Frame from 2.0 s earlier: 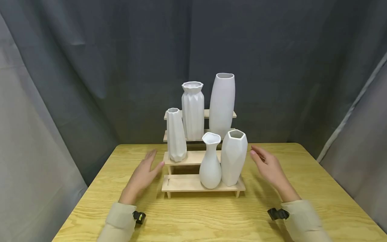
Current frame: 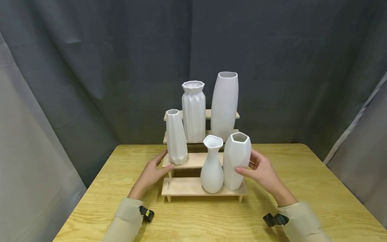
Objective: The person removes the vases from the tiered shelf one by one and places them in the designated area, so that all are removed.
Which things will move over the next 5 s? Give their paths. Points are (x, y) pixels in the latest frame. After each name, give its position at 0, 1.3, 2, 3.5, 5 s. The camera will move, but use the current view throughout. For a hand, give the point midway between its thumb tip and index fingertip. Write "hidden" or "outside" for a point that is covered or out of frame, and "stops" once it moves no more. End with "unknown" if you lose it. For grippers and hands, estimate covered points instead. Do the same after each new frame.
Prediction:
white faceted pentagonal vase: (236, 162) (239, 162) (251, 163) (264, 153) (254, 141)
right hand: (242, 156) (244, 157) (255, 159) (268, 148) (258, 137)

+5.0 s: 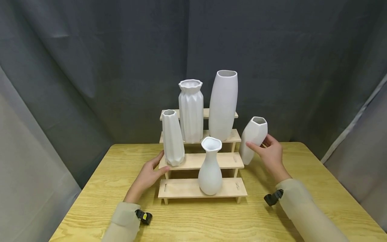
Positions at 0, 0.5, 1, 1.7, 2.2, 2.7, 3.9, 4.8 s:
white faceted pentagonal vase: (253, 141) (251, 138) (250, 137) (246, 138) stops
right hand: (257, 137) (254, 135) (254, 134) (250, 135) (249, 135) (249, 135) (265, 131) (251, 140)

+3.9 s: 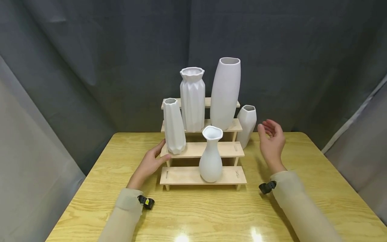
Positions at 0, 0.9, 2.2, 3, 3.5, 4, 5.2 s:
right hand: (266, 122) (252, 131) (235, 148) (221, 149) (218, 151) (217, 152) (216, 153)

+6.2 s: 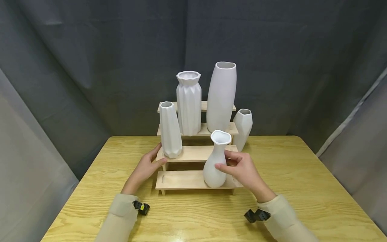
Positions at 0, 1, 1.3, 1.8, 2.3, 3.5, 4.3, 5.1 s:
white bulbous vase with flared neck: (216, 161) (227, 161) (232, 161) (238, 159) (244, 159) (256, 155) (257, 149) (259, 144)
right hand: (222, 157) (232, 157) (237, 156) (244, 154) (250, 154) (261, 151) (262, 144) (263, 140)

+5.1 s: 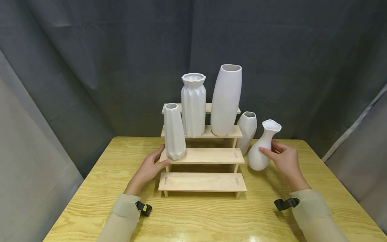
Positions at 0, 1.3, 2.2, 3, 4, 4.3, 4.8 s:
white bulbous vase with flared neck: (263, 147) (262, 142) (262, 139) stops
right hand: (268, 143) (267, 136) (267, 134) (266, 132) (265, 132) (268, 131) (269, 134)

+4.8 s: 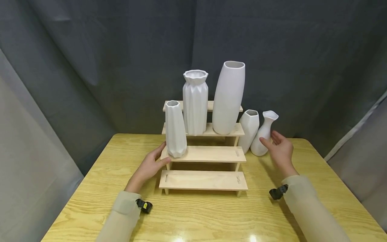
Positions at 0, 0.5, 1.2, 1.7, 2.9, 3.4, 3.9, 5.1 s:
right hand: (271, 133) (271, 138) (268, 140) (264, 144) (249, 153) (243, 155) (234, 157) (216, 150)

